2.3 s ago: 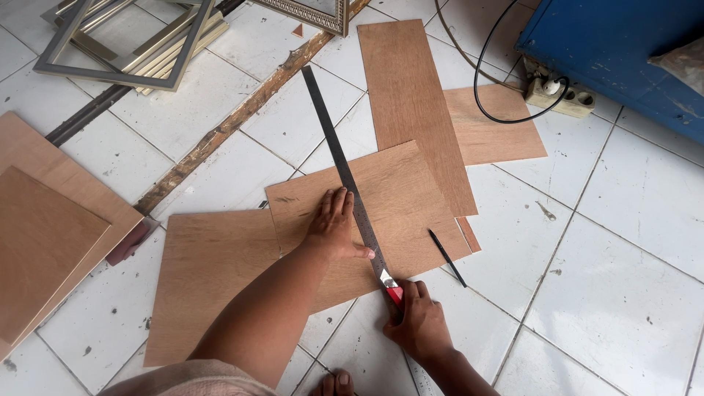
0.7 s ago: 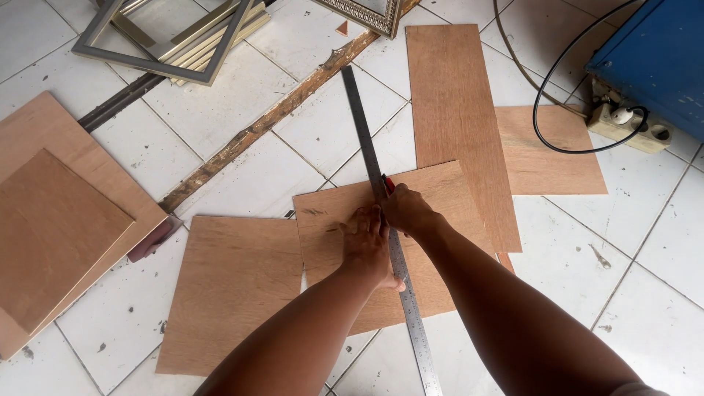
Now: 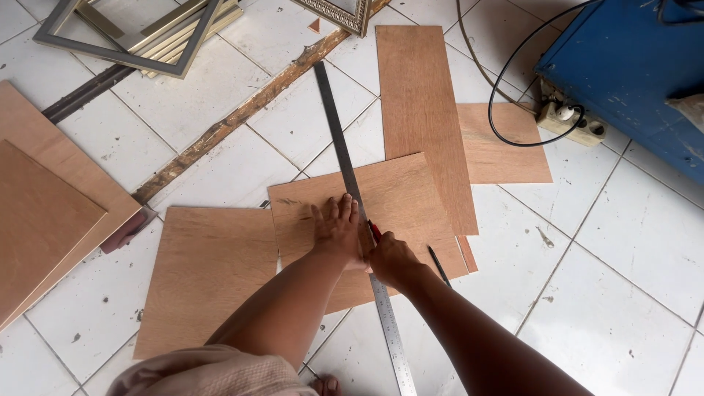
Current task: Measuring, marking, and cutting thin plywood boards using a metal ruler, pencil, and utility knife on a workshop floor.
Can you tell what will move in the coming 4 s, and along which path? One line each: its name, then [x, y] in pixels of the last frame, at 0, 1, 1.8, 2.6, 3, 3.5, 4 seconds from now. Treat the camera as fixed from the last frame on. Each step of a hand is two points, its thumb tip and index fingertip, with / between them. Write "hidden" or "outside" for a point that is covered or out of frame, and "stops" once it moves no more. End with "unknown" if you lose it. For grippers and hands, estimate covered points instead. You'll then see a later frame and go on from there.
long metal ruler: [364, 231] [365, 237] [361, 231] [369, 256] [394, 235] [402, 245] [393, 223]
red utility knife: [375, 232] [401, 224] [384, 276] [379, 247] [398, 233] stops
plywood panel with dark scuff mark: [328, 236] [326, 236] [325, 240] [326, 245] [325, 244] [375, 217] [200, 277]
left hand: [359, 264]/[355, 202] [372, 270]/[352, 204] [365, 274]/[348, 200] [337, 291]/[312, 249] [298, 266]/[275, 270] [362, 241]/[357, 242] [149, 281]/[154, 282]
right hand: [371, 251]/[382, 252] [400, 243]/[402, 248] [382, 290]/[389, 297] [366, 286]/[393, 260] [380, 270]/[408, 250] [385, 265]/[414, 242] [382, 267]/[413, 242]

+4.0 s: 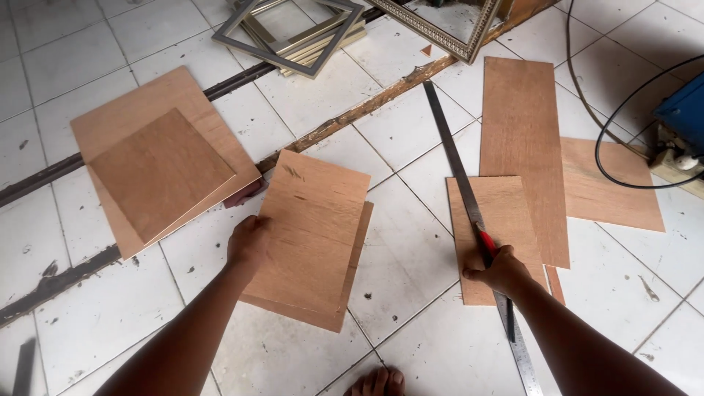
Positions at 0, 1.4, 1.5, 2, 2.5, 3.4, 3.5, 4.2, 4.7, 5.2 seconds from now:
long metal ruler: [481, 234] [481, 227] [480, 228] [483, 230] [483, 232] [500, 255] [503, 253] [486, 257] stops
red utility knife: [486, 241] [486, 240] [485, 241] [485, 243] [486, 244] [505, 265] [511, 265] [548, 275] [568, 276] [569, 268]
plywood panel with dark scuff mark: [308, 233] [416, 270] [416, 270] [416, 270] [416, 270] [408, 237] [408, 231] [411, 232] stops
plain rectangular plywood panel: [330, 308] [305, 251] [304, 253] [306, 250] [308, 251] [320, 246] stops
left hand: [273, 225]/[272, 229] [347, 301]/[344, 266] [347, 302]/[344, 267] [348, 300]/[344, 264] [348, 301]/[344, 265] [409, 300]/[408, 255] [413, 297]/[409, 252] [415, 297]/[414, 257] stops
right hand: [461, 272]/[496, 259] [465, 276]/[502, 253] [465, 276]/[501, 253] [465, 277]/[500, 256] [465, 278]/[499, 255] [499, 278]/[519, 284] [506, 277]/[526, 279] [522, 291]/[548, 283] [549, 281]/[552, 287] [550, 279]/[554, 294]

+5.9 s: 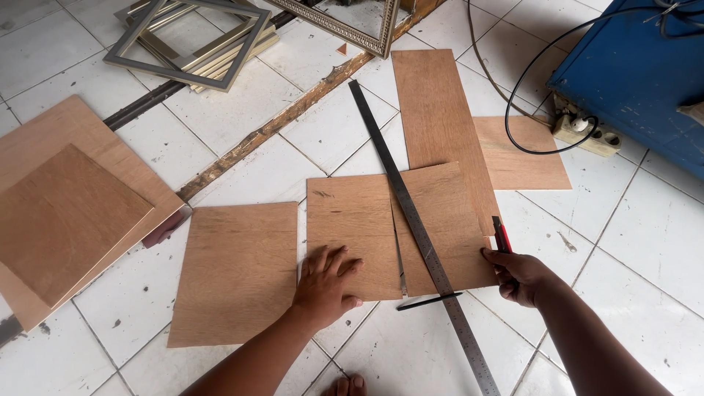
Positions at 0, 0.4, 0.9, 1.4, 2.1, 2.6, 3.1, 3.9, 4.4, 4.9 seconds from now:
red utility knife: [502, 236] [494, 243] [488, 247] [485, 249] [482, 250] [481, 251] [480, 250] [487, 250] [481, 252] [414, 256]
narrow plywood offcut: [442, 228] [439, 232] [437, 235] [434, 237] [432, 238] [430, 239] [429, 239] [436, 239] [433, 241] [451, 229]
left hand: [360, 299]/[359, 260] [360, 299]/[358, 259] [353, 305]/[353, 261] [343, 299]/[346, 262] [318, 249]/[307, 248] [305, 249]/[309, 245] [311, 256]/[314, 252] [309, 252]/[313, 249] [311, 249]/[302, 239] [323, 257]/[302, 241]
right hand: [487, 252]/[492, 263] [482, 258]/[485, 271] [475, 267]/[483, 273] [475, 269]/[484, 274] [476, 272]/[483, 274] [473, 272]/[482, 277] [472, 272]/[479, 277] [478, 273]/[486, 282] [472, 276]/[482, 273] [411, 279]/[421, 260]

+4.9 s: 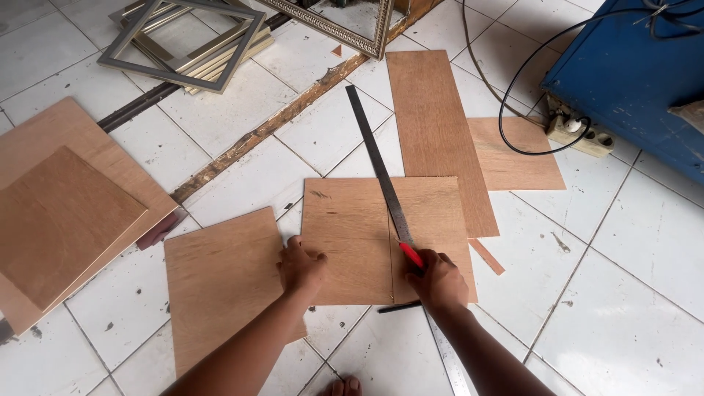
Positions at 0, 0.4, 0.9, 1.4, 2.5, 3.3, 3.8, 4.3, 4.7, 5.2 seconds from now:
long metal ruler: [407, 244] [423, 237] [455, 306] [505, 235] [557, 278] [557, 278] [557, 278] [557, 278] hidden hidden
red utility knife: [411, 255] [430, 246] [471, 248] [510, 250] outside [329, 282] [295, 296] [141, 214] [114, 177] [173, 175]
plywood panel with dark scuff mark: [347, 240] [299, 214] [387, 216] [425, 243] [659, 297] stops
plain rectangular plywood panel: [229, 288] [229, 288] [229, 288] [229, 288] [229, 288] [238, 289] [225, 287] [97, 210] [103, 217] [88, 220]
left hand: [321, 257]/[299, 241] [267, 216]/[266, 219] [348, 219]/[352, 226] [413, 263]/[391, 252] [434, 264]/[434, 263] [173, 319]/[163, 333] [124, 359]/[137, 340] outside outside/[29, 327] outside
right hand: [408, 278]/[418, 260] [426, 272]/[438, 258] [440, 266]/[442, 262] [500, 266]/[501, 265] outside [325, 300]/[327, 303] [283, 321]/[286, 304] [124, 248]/[124, 222] [109, 201]/[112, 198] [162, 197]/[172, 189]

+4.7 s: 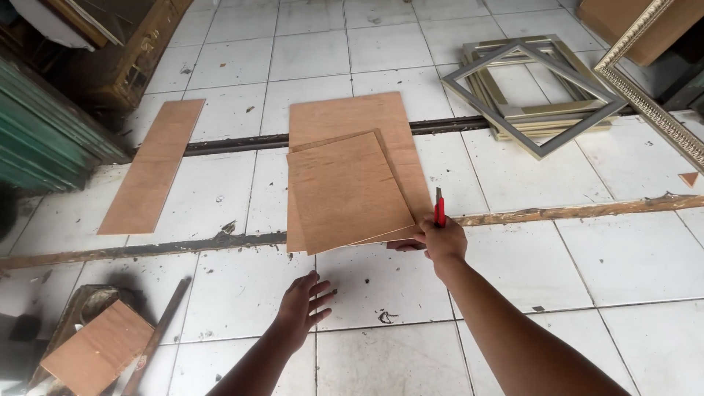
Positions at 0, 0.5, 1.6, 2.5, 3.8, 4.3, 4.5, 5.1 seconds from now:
red utility knife: [439, 209] [479, 235] outside hidden outside outside outside outside
plain rectangular plywood panel: [350, 191] [332, 183] stops
left hand: [310, 278]/[318, 280] [306, 237]/[294, 235] outside outside outside outside outside outside
right hand: [423, 226]/[422, 222] [461, 249]/[465, 242] outside unknown

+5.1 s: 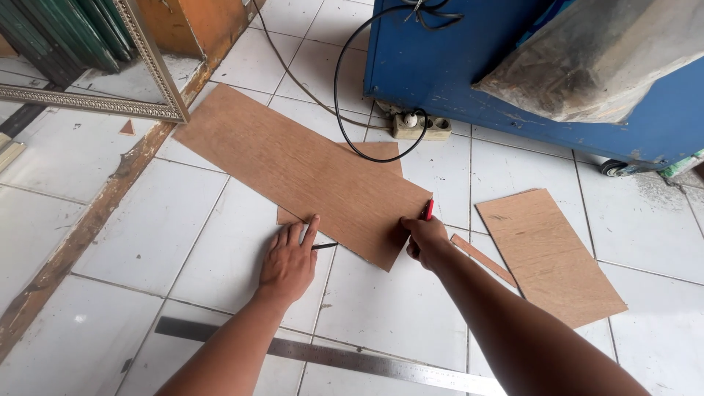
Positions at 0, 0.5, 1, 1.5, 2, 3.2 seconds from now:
long metal ruler: [407, 372] [407, 372] [407, 372] [407, 372] [407, 372] [434, 287]
red utility knife: [427, 210] [513, 185] [604, 276] [645, 271] [407, 236] [397, 295]
black pencil: [322, 246] [311, 251] [394, 265] [385, 235] [303, 223] [262, 322]
plywood panel with dark scuff mark: [548, 256] [548, 256] [560, 271] [565, 250] [388, 197] [369, 194]
long plywood board: [305, 174] [340, 188] stops
left hand: [313, 252]/[317, 221] [301, 253]/[304, 231] [383, 263]/[391, 240] [384, 242]/[386, 227] [308, 229]/[315, 232] [266, 336]/[271, 343]
right hand: [409, 223]/[417, 225] [493, 201]/[503, 190] [570, 293]/[616, 271] [613, 275]/[613, 292] [388, 245]/[389, 247] [410, 319]/[403, 297]

